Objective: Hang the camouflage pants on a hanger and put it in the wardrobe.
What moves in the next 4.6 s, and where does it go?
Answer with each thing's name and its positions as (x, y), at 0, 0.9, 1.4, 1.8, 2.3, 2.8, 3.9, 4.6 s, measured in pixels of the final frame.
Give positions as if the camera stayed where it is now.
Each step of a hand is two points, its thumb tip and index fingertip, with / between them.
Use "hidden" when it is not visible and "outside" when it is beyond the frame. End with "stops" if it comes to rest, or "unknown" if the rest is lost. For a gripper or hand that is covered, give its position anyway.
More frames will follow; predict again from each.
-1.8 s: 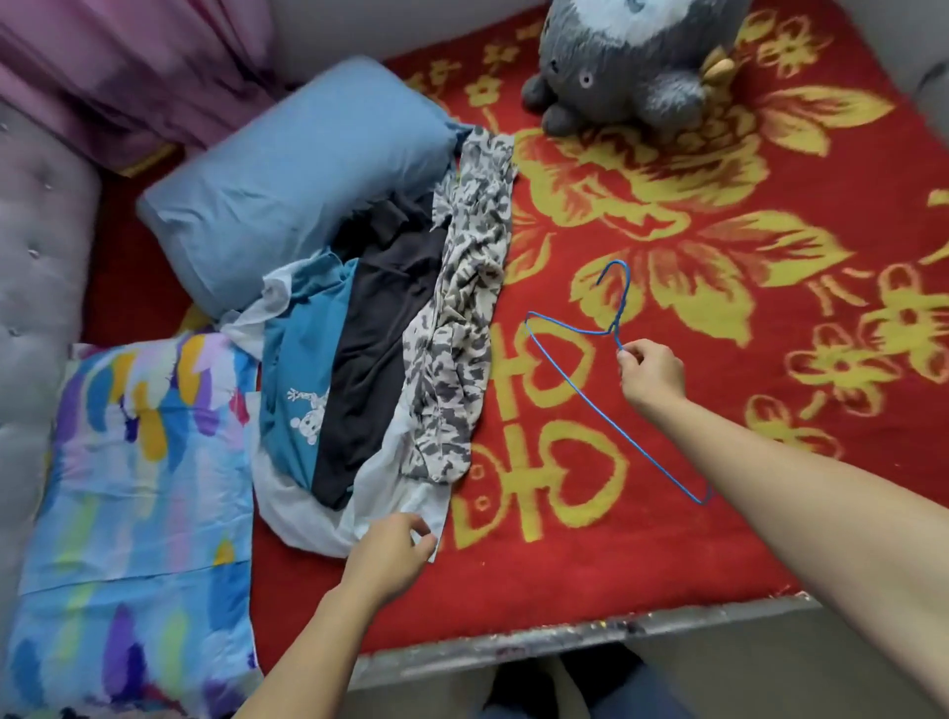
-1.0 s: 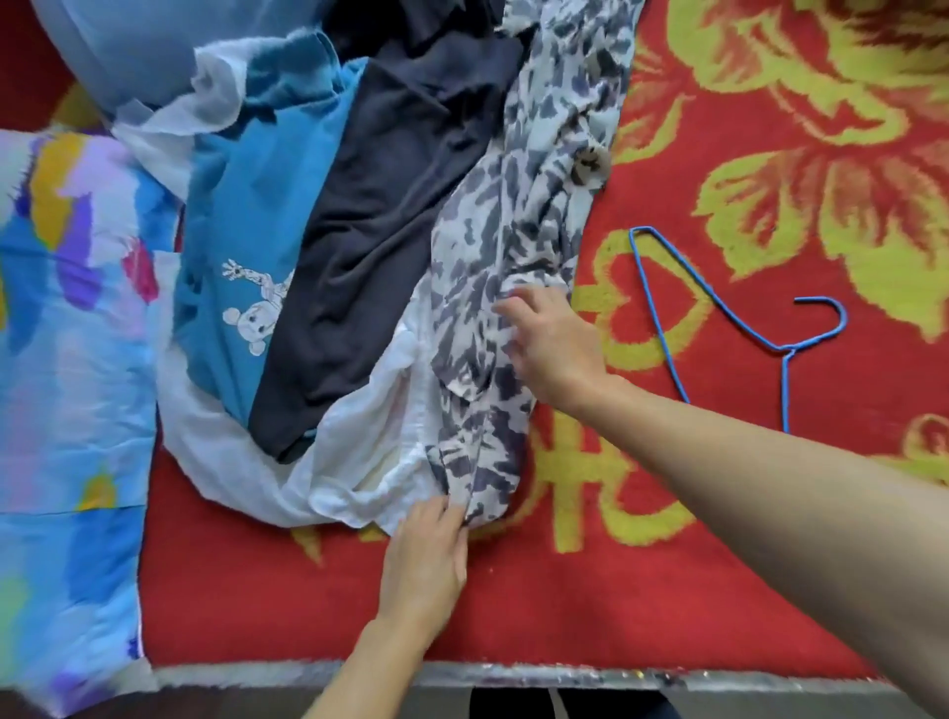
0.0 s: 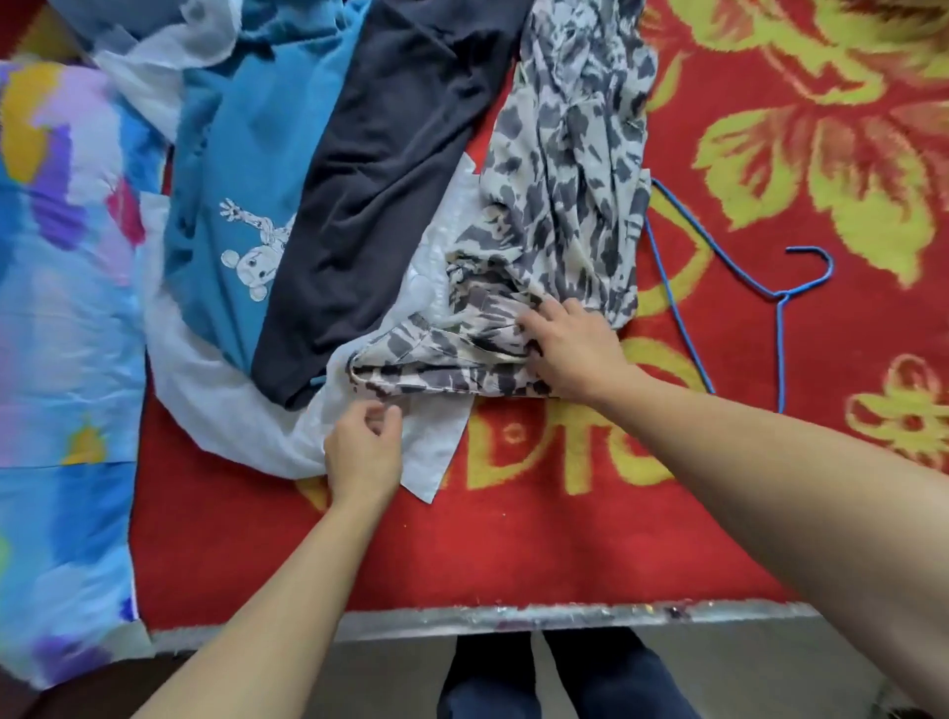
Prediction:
camouflage-patterned garment: (552, 230) (562, 230) (670, 142) hidden hidden hidden (931, 465) (694, 426)
blue wire hanger: (734, 326) (734, 326) (734, 326) (734, 326) (734, 326) (734, 326) (734, 326) (715, 255)
left hand: (392, 408)/(386, 409) (462, 394)/(458, 404) (434, 390)/(462, 347) unknown
right hand: (538, 358)/(528, 320) (571, 299)/(553, 294) (766, 297)/(720, 244) unknown

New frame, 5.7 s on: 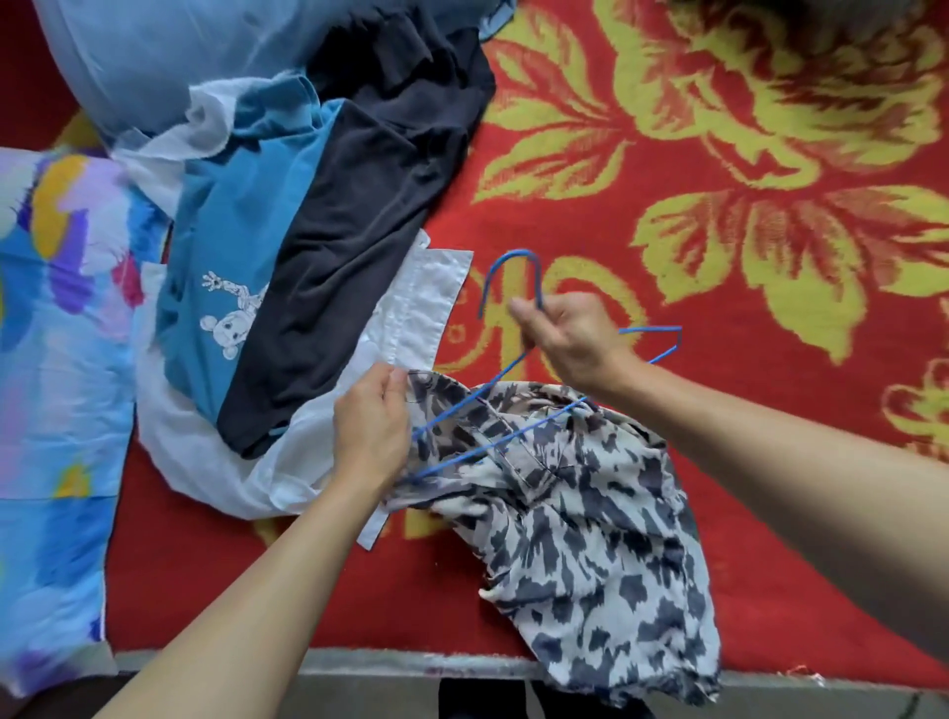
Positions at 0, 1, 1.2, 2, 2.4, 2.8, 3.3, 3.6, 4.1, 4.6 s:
camouflage-patterned garment: (581, 526) (527, 544) (516, 540) (496, 539) (478, 544) (483, 565) (467, 560) (471, 551) (471, 543) (436, 544)
blue wire hanger: (541, 378) (441, 432) (446, 426) (472, 401) (412, 455) (417, 499) (409, 454) (459, 416) (473, 401) (445, 421)
left hand: (394, 368)/(396, 404) (343, 416)/(343, 450) (316, 433)/(305, 468) (256, 450)/(269, 452) (324, 441)/(332, 445) (361, 503)/(364, 507) (362, 439)/(359, 423) (262, 462)/(277, 463) (300, 462)/(275, 472) (241, 432)/(247, 449)
right hand: (509, 297)/(532, 348) (450, 403)/(452, 402) (455, 390)/(457, 395) (467, 355)/(479, 359) (397, 413)/(410, 417) (410, 469)/(438, 466) (340, 424)/(361, 403) (420, 385)/(453, 412) (433, 358)/(463, 390) (409, 376)/(441, 412)

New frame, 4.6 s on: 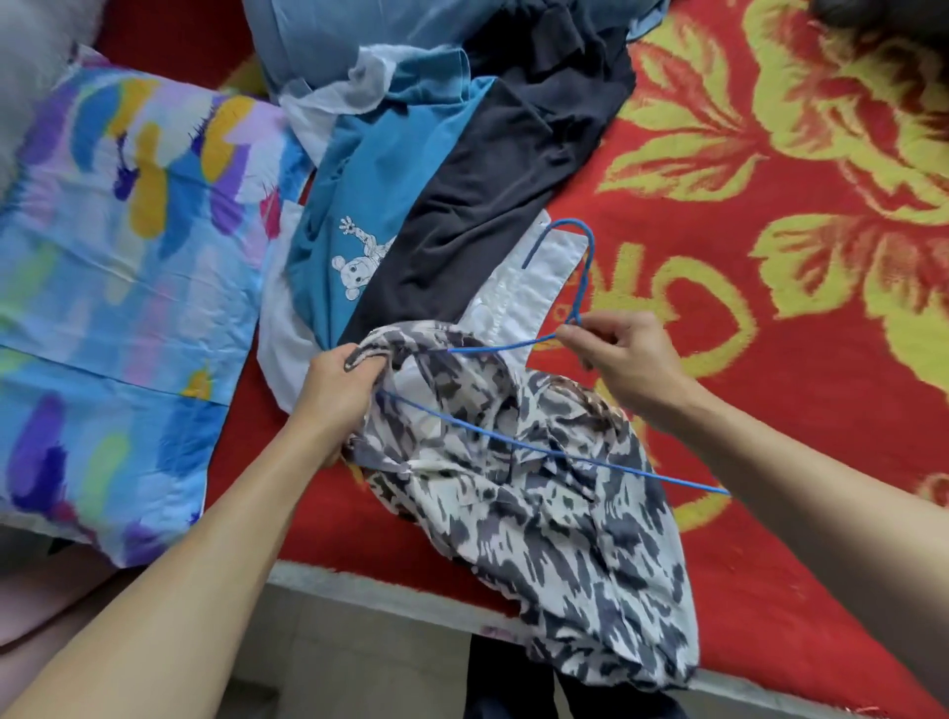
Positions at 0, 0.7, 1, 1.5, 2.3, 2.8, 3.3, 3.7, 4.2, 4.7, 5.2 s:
camouflage-patterned garment: (541, 497) (499, 489) (494, 490) (500, 510) (526, 474) (536, 488) (538, 479) (533, 483) (530, 475) (543, 487) (560, 495)
blue wire hanger: (552, 388) (504, 379) (459, 363) (423, 425) (463, 353) (497, 363) (483, 360) (472, 355) (465, 351) (444, 413) (485, 346)
left hand: (380, 357)/(380, 375) (363, 384)/(355, 410) (375, 379)/(338, 337) (361, 420)/(363, 408) (417, 319)/(398, 352) (453, 336)/(404, 380) (437, 329)/(405, 365) (424, 331)/(387, 376) (417, 318)/(384, 344) (466, 371)/(451, 390) (458, 303)/(436, 327)
right hand: (559, 328)/(585, 365) (509, 341)/(521, 366) (459, 323)/(476, 355) (468, 418)/(496, 415) (664, 359)/(657, 358) (672, 413)/(658, 394) (700, 362)/(685, 364) (684, 384)/(680, 394) (712, 350)/(693, 351) (677, 338)/(655, 344) (583, 325)/(575, 279)

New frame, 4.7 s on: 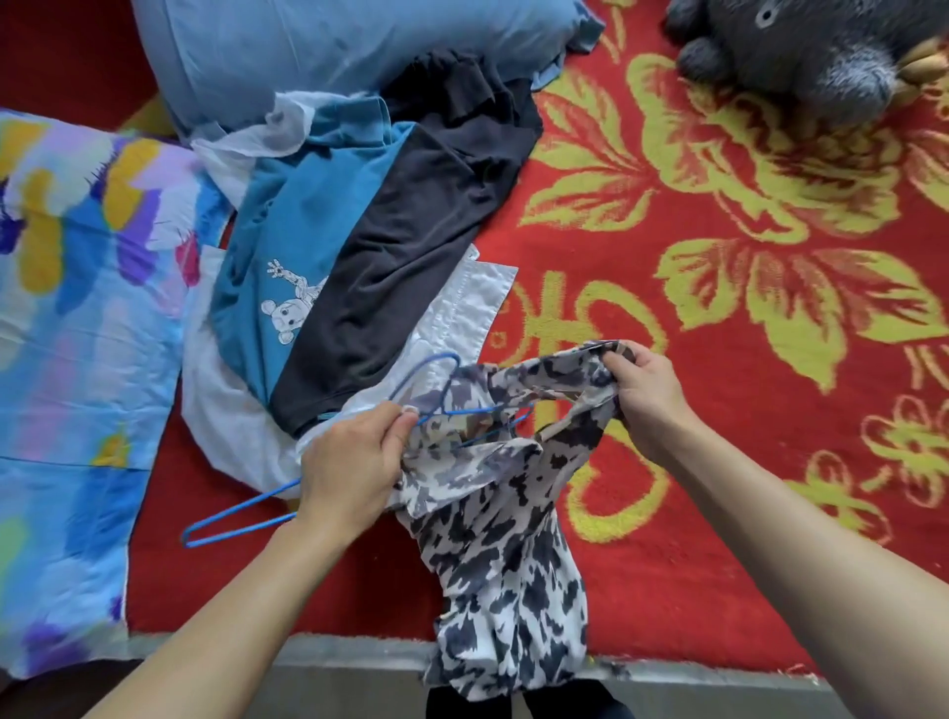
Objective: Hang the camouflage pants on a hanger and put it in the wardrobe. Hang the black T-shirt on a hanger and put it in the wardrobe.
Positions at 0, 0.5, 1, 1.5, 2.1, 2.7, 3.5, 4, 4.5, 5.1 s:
camouflage-patterned garment: (497, 511) (512, 518) (610, 607) hidden hidden hidden hidden hidden hidden hidden
blue wire hanger: (393, 452) (430, 388) (512, 341) hidden hidden hidden hidden hidden hidden hidden
left hand: (412, 410)/(399, 430) (402, 356)/(382, 379) unknown
right hand: (601, 359)/(583, 367) (518, 365)/(507, 323) unknown

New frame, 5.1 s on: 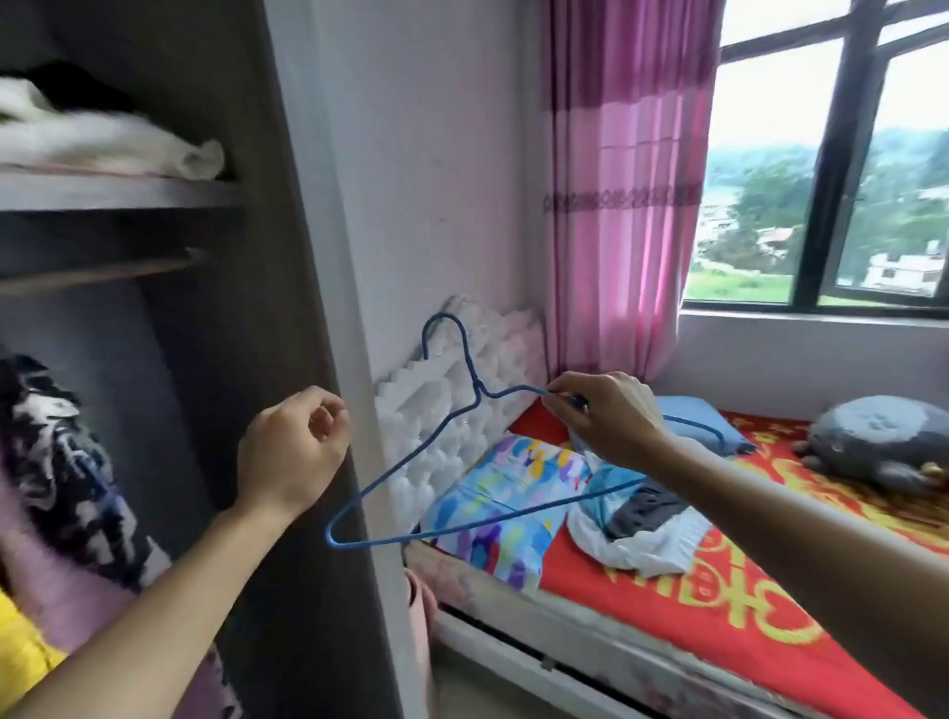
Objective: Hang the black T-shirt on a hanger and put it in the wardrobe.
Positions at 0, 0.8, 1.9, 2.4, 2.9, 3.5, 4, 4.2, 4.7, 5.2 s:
blue wire hanger: (497, 452) (859, 467) (821, 577) (807, 586) (827, 600) stops
black and teal shirt: (630, 504) (630, 504) (630, 504) (635, 498) (646, 508) (672, 530) (712, 605) (715, 608) (727, 570) (721, 565)
white shirt: (645, 549) (645, 549) (645, 549) (645, 549) (645, 549) (617, 507) (630, 526) stops
left hand: (344, 413)/(342, 414) (652, 439)/(650, 437) (680, 536)/(675, 538) (632, 528)/(628, 523) (619, 526)/(622, 527) (652, 537)/(654, 537) (706, 535)/(705, 525) (698, 542)/(704, 547) (710, 510)/(707, 509) (673, 516)/(673, 519)
right hand: (544, 396)/(547, 397) (895, 446)/(893, 453) (841, 557)/(836, 561) (760, 562)/(761, 564) (657, 504)/(664, 508) (705, 537)/(705, 538) (749, 610)/(757, 609) (753, 585)/(764, 588) (827, 529)/(830, 522) (734, 608)/(738, 588)

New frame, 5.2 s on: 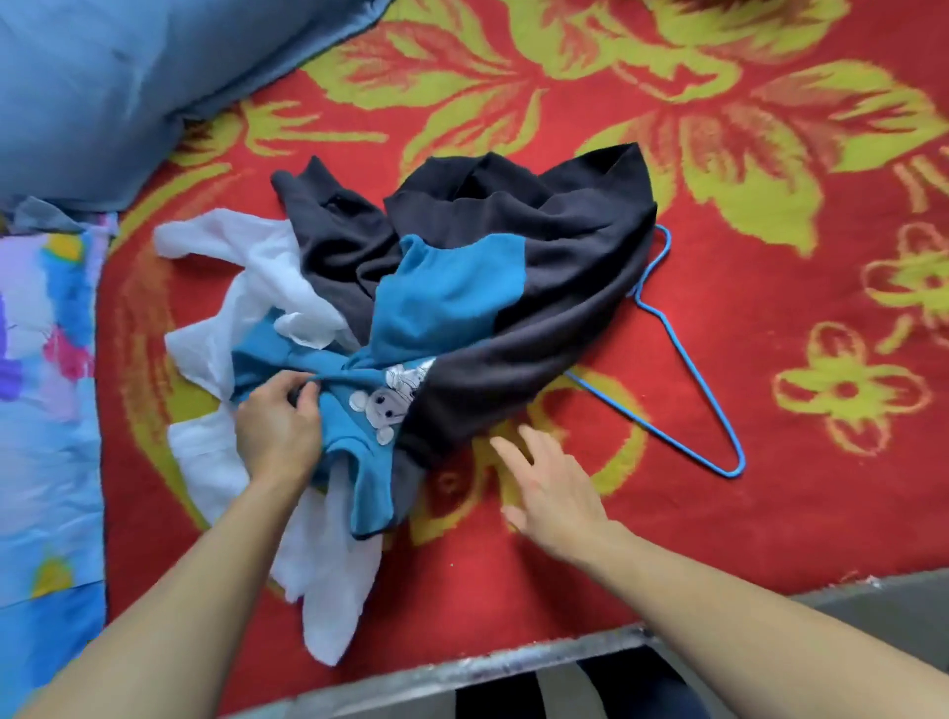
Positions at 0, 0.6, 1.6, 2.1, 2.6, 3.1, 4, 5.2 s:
blue wire hanger: (645, 356) (645, 356) (645, 356) (645, 356) (645, 356) (645, 356) (645, 356) (544, 328)
black and teal shirt: (452, 319) (437, 355) hidden hidden hidden hidden outside (657, 547)
left hand: (307, 381)/(312, 378) (419, 475)/(400, 486) unknown
right hand: (508, 522)/(500, 449) (571, 456)/(570, 407) unknown

